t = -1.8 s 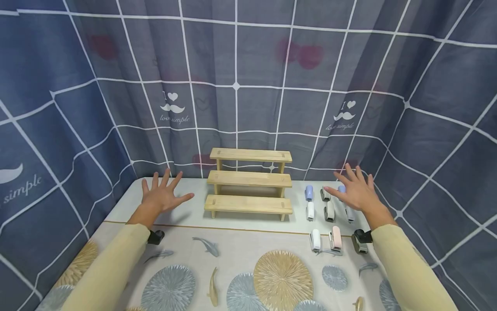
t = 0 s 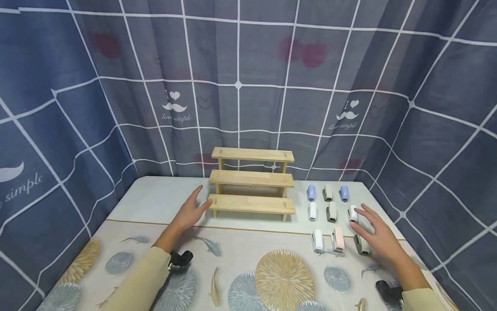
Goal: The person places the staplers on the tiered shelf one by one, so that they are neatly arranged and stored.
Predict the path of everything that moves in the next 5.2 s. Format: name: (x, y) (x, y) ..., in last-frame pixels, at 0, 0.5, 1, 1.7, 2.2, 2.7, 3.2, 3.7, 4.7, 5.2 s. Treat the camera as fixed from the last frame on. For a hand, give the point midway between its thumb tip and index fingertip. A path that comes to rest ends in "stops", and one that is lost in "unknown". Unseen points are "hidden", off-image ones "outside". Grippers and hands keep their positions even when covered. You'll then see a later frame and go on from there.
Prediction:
pale green stapler: (362, 244) (362, 244) (362, 244) (363, 241) (363, 242) (362, 242) (361, 239) (358, 233) (335, 222) (311, 213)
right hand: (355, 218) (359, 228) (362, 237) (363, 242) (363, 244) (363, 244) (362, 241) (359, 235) (335, 224) (311, 214)

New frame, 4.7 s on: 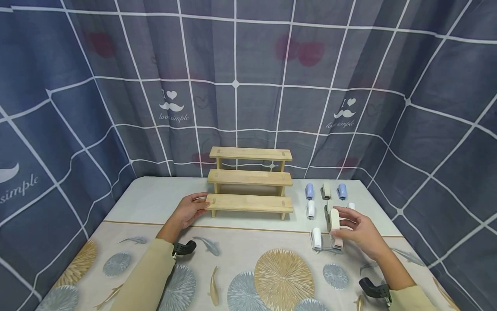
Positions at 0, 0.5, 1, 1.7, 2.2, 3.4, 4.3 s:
pale green stapler: (333, 219) (310, 211) (287, 201) (263, 182) (248, 168) (229, 145) (228, 146)
right hand: (334, 222) (310, 213) (285, 202) (260, 183) (245, 169) (225, 144) (226, 145)

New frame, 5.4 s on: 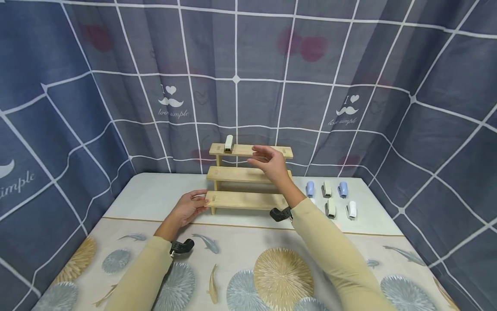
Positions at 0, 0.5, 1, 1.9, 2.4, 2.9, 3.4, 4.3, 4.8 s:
right hand: (249, 154) (275, 174) (307, 191) (329, 224) (337, 233) (336, 235) (336, 237) (336, 237) (337, 232)

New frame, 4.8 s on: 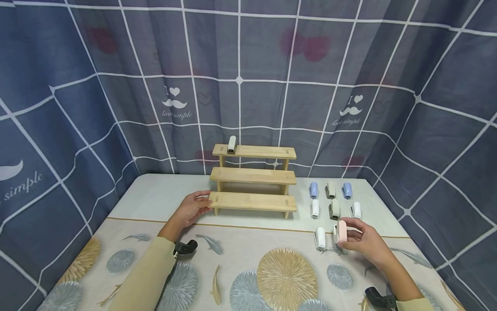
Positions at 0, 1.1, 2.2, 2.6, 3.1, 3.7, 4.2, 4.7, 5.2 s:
pink stapler: (341, 232) (325, 216) (292, 197) (282, 186) (273, 169) (259, 152) (256, 144) stops
right hand: (341, 233) (325, 217) (291, 197) (279, 186) (270, 171) (257, 152) (253, 144) stops

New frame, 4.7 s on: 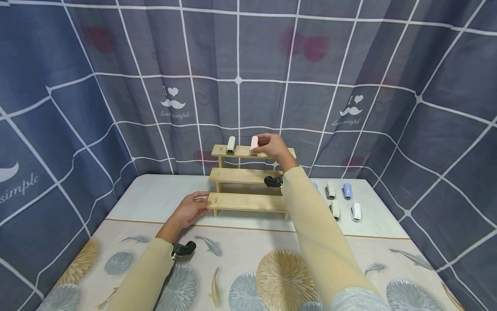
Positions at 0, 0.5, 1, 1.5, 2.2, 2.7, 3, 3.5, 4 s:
right hand: (252, 143) (251, 145) (251, 145) (252, 145) (258, 145) (276, 157) (289, 168) (310, 193) (318, 218)

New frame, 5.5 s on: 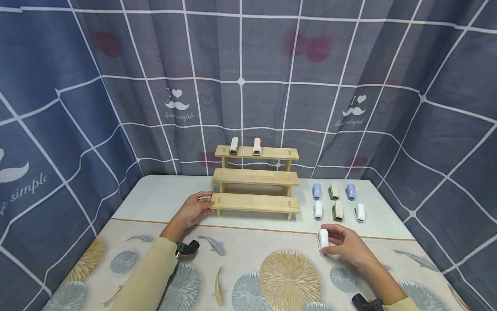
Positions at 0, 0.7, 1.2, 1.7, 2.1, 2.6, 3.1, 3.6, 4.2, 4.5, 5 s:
white stapler: (323, 240) (323, 240) (322, 240) (318, 236) (311, 229) (304, 216) (296, 200) (288, 181) (282, 161) (281, 154) (278, 147)
right hand: (322, 241) (322, 243) (322, 243) (317, 238) (311, 230) (302, 218) (295, 202) (286, 183) (280, 163) (279, 154) (276, 146)

